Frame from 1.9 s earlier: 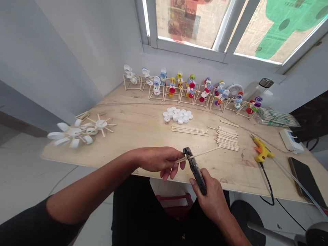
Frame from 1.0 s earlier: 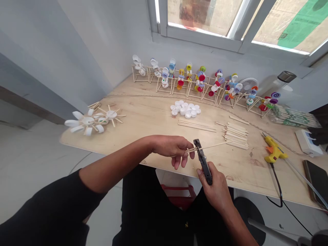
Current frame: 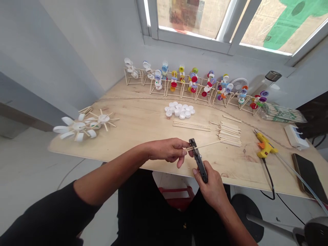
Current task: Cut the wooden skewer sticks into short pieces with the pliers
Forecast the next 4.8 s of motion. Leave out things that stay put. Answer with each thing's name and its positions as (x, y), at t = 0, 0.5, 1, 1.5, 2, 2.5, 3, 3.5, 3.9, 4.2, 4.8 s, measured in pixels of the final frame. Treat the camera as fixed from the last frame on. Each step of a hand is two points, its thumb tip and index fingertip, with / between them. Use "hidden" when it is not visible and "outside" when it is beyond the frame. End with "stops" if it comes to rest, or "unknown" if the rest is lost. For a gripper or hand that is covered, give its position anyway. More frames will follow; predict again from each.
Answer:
left hand: (191, 155)/(193, 158) (191, 155)/(193, 159) (191, 156)/(193, 159) (190, 155)/(193, 159) (189, 153)/(192, 157) (187, 149)/(187, 157) (185, 148)/(188, 152) (181, 152)/(187, 147) (185, 151)/(189, 148) (185, 150)/(190, 145) (185, 145)/(189, 142)
right hand: (195, 170)/(198, 174) (194, 171)/(197, 173) (194, 172)/(195, 171) (194, 171)/(195, 170) (193, 169)/(197, 172) (192, 168)/(197, 172) (193, 165)/(198, 171) (193, 170)/(196, 172) (194, 170)/(195, 173) (194, 168)/(195, 172) (192, 163)/(195, 169)

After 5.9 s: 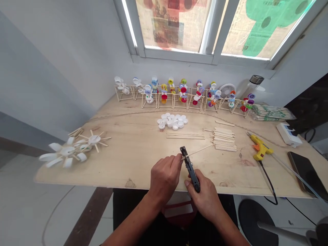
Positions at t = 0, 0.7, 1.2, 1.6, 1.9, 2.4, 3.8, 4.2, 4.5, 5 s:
black cutting pliers: (191, 169) (191, 171) (192, 172) (191, 171) (191, 170) (190, 171) (187, 174) (187, 174) (190, 169) (193, 156)
long wooden skewer: (198, 151) (201, 153) (201, 153) (200, 152) (200, 152) (200, 152) (197, 154) (197, 154) (198, 151) (201, 139)
left hand: (181, 162)/(181, 157) (180, 163)/(183, 160) (180, 164)/(183, 161) (179, 163)/(183, 158) (179, 162)/(183, 158) (180, 162)/(183, 159) (175, 166)/(181, 161) (175, 166)/(180, 161) (178, 160)/(181, 157) (182, 148)/(184, 146)
right hand: (188, 183)/(188, 182) (188, 188)/(189, 183) (188, 188)/(188, 183) (186, 189)/(185, 178) (186, 189)/(186, 177) (186, 189)/(185, 177) (184, 193)/(183, 178) (183, 193)/(184, 178) (184, 186)/(184, 176) (188, 172)/(189, 163)

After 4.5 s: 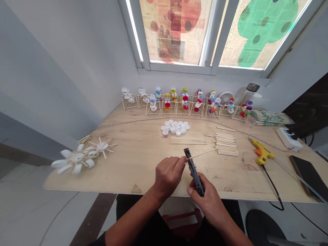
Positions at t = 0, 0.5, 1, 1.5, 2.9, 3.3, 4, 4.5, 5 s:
black cutting pliers: (194, 172) (197, 160) (196, 160) (196, 164) (197, 171) (197, 172) (195, 168) (195, 170) (196, 176)
long wooden skewer: (201, 154) (204, 143) (204, 143) (205, 147) (209, 158) (210, 157) (205, 151) (205, 152) (207, 157)
left hand: (183, 164)/(186, 161) (187, 151)/(189, 150) (186, 152)/(189, 151) (185, 156)/(188, 158) (187, 166)/(189, 169) (187, 166)/(187, 171) (185, 160)/(187, 162) (185, 163)/(187, 164) (186, 169)/(183, 178)
right hand: (190, 190)/(189, 179) (193, 175)/(193, 167) (194, 174)/(195, 160) (195, 177)/(195, 159) (196, 185)/(196, 167) (196, 184)/(197, 172) (192, 179)/(197, 178) (193, 182)/(197, 180) (195, 188)/(198, 183)

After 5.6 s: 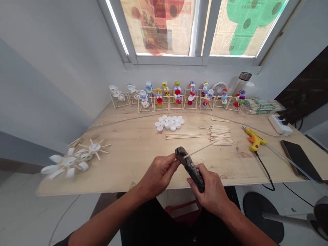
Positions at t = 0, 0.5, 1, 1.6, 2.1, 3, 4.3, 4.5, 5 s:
left hand: (180, 162)/(177, 171) (179, 158)/(181, 156) (181, 161)/(179, 171) (180, 158)/(179, 166) (179, 159)/(181, 159) (180, 157)/(179, 166) (179, 158)/(177, 167) (179, 158)/(177, 167) (180, 159)/(175, 170)

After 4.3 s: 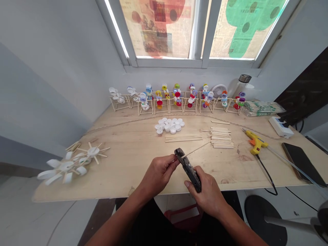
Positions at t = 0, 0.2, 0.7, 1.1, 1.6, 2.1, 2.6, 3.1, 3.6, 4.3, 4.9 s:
black cutting pliers: (189, 169) (190, 171) (190, 172) (191, 172) (190, 170) (185, 163) (183, 161) (181, 161) (192, 157) (207, 161) (209, 159)
long wooden skewer: (196, 149) (196, 150) (197, 150) (198, 152) (198, 151) (189, 145) (187, 142) (191, 134) (191, 134) (191, 134) (209, 128)
left hand: (180, 162)/(177, 171) (180, 163)/(177, 172) (180, 164)/(176, 175) (180, 165)/(179, 173) (179, 165)/(179, 171) (175, 157)/(175, 162) (174, 154)/(175, 158) (172, 155)/(173, 159) (176, 148)/(175, 152) (194, 135)/(197, 134) (202, 133)/(202, 134)
right hand: (188, 182)/(191, 179) (188, 183)/(192, 181) (189, 185)/(194, 184) (189, 186)/(193, 184) (188, 184)/(192, 183) (185, 175)/(190, 176) (185, 173)/(189, 174) (185, 173)/(188, 175) (189, 168)/(191, 171) (203, 164)/(199, 166) (204, 164)/(200, 166)

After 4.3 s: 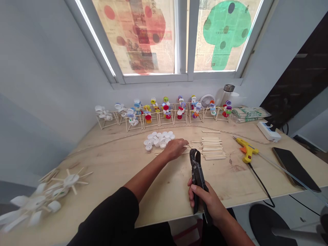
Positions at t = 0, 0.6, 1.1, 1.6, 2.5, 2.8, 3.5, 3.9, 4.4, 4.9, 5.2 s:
black cutting pliers: (198, 179) (199, 177) (199, 175) (199, 175) (209, 175) stops
long wooden skewer: (191, 146) (197, 143) (193, 137) (197, 142) (211, 137) (216, 135) hidden hidden hidden hidden hidden
left hand: (185, 148)/(188, 147) (193, 145)/(193, 146) (191, 138)/(192, 138) (193, 144)/(194, 145) unknown
right hand: (192, 184)/(189, 186) (194, 183)/(190, 185) (195, 183)/(192, 185) (195, 182)/(191, 183) (206, 182)/(199, 183) (207, 181)/(200, 181) (207, 184)/(201, 183) stops

